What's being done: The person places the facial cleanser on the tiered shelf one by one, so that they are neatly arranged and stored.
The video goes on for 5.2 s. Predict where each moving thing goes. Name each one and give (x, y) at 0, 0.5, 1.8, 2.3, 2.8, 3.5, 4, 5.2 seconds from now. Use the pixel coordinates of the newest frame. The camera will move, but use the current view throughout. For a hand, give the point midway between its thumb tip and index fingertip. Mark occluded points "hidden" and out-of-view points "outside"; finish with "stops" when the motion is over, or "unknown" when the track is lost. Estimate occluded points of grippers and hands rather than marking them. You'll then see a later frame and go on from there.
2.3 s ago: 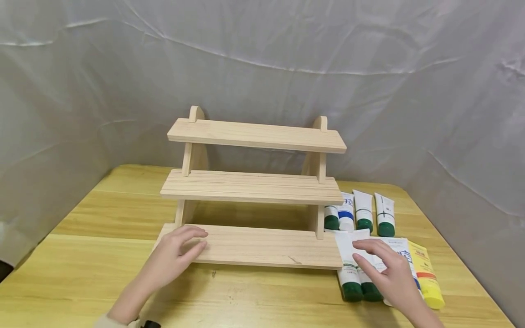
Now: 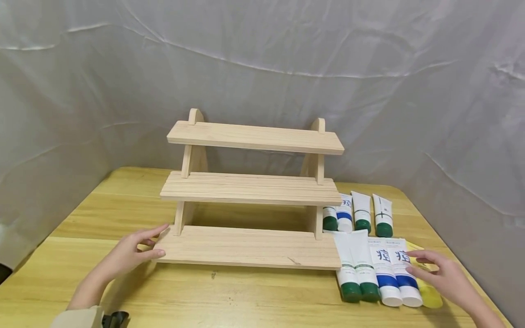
yellow facial cleanser tube: (424, 276) (424, 276) (427, 277) (429, 272) (431, 268) (407, 246) (396, 222) (353, 191)
right hand: (407, 261) (415, 264) (415, 270) unknown

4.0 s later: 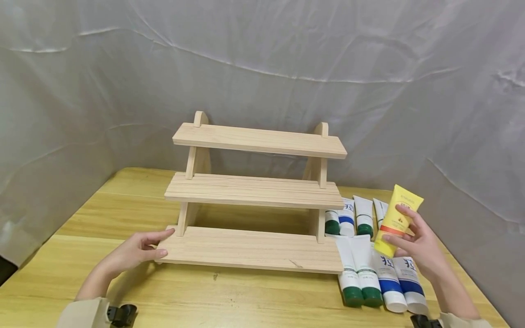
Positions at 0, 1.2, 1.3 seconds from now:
yellow facial cleanser tube: (398, 220) (357, 189) hidden
right hand: (391, 220) (357, 193) unknown

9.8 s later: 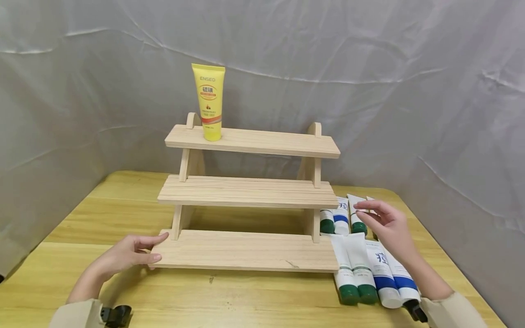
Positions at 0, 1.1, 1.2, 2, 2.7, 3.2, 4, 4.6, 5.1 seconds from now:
white and blue facial cleanser tube: (401, 277) (401, 277) (401, 277) (401, 277) (401, 279) (401, 282) (401, 266) (393, 246) (376, 230)
right hand: (360, 210) (387, 249) (388, 251) (407, 272) (402, 272) (405, 270) (404, 254) (389, 236) (375, 221)

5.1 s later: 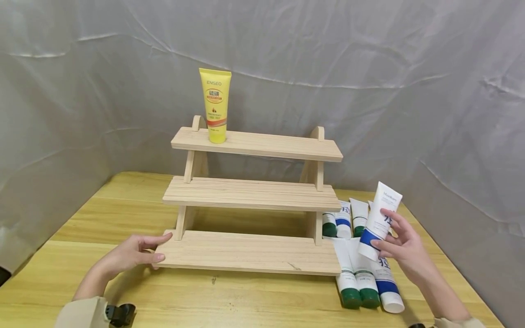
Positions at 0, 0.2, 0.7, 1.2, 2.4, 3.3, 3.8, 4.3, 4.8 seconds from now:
white and blue facial cleanser tube: (379, 220) (371, 217) (355, 199) (341, 181) (305, 135) (294, 114) (277, 113) (271, 110) (267, 109)
right hand: (378, 225) (369, 221) (355, 202) (340, 185) (302, 143) (288, 126) (278, 130) (277, 134) (272, 137)

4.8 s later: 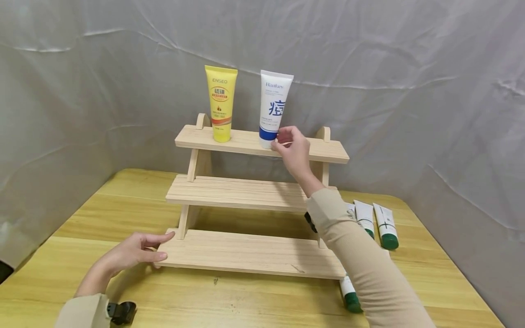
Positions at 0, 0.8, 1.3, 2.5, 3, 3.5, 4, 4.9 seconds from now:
right hand: (277, 137) (274, 137) (285, 152) (322, 203) (344, 218) (372, 237) (397, 252) (400, 279)

